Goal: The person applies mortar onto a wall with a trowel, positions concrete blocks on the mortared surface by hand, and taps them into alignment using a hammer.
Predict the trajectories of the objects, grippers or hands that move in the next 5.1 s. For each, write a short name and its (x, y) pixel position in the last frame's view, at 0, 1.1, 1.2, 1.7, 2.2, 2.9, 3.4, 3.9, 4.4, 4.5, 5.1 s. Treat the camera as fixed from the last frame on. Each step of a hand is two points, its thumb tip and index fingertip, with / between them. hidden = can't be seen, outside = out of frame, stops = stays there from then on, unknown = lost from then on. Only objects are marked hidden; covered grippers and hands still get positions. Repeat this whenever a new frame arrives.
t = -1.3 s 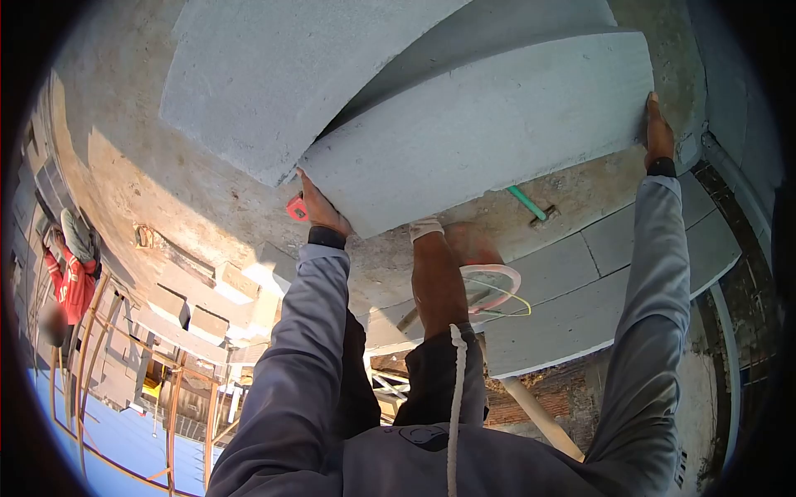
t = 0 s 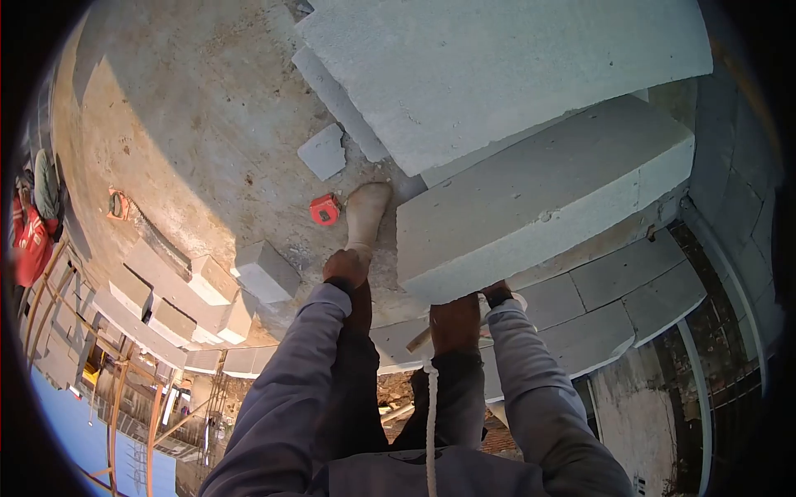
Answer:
long light-grey concrete block: (547, 199) (547, 199) (547, 199) (556, 190) (538, 166) (380, 390) (399, 389) (415, 373) (420, 369) stops
left hand: (368, 256)/(356, 260) (330, 276)/(340, 283) (309, 270)/(314, 282) (488, 194)/(469, 178) (548, 134)/(526, 128) (378, 365)/(375, 355) (394, 388)/(384, 385) (416, 368)/(407, 366) (417, 362)/(407, 358) stops
right hand: (471, 256)/(473, 257) (578, 239)/(578, 242) (556, 202)/(590, 230) (542, 218)/(584, 259) (550, 237)/(582, 267) (376, 451)/(421, 448) (366, 434)/(394, 443) (385, 411)/(409, 423) (387, 407)/(410, 420) stops

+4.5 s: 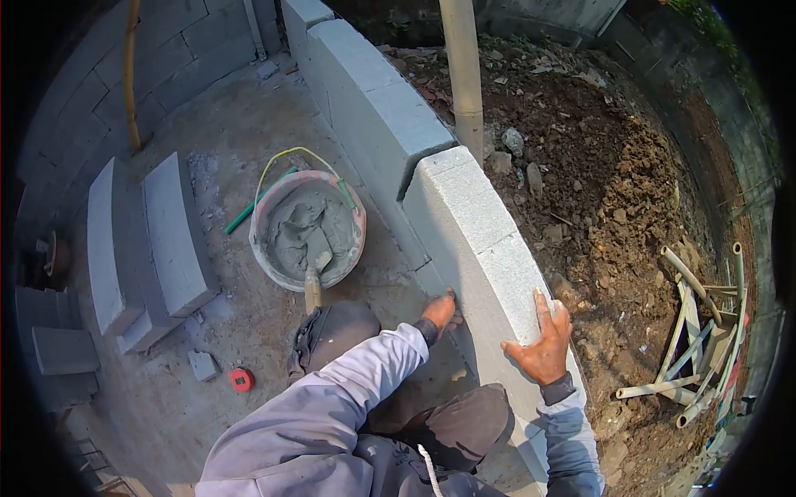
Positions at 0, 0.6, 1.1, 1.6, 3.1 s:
long light-grey concrete block: (488, 276) (481, 269) (484, 260) (498, 261) (491, 303)
left hand: (449, 288)/(458, 306) (449, 284)/(455, 301) (394, 182)/(396, 199) (418, 154)/(395, 160) (411, 146)/(409, 153)
right hand: (508, 348)/(540, 293) (506, 339)/(535, 282) (508, 338)/(533, 281) (507, 339)/(531, 283) (510, 402)/(530, 393)

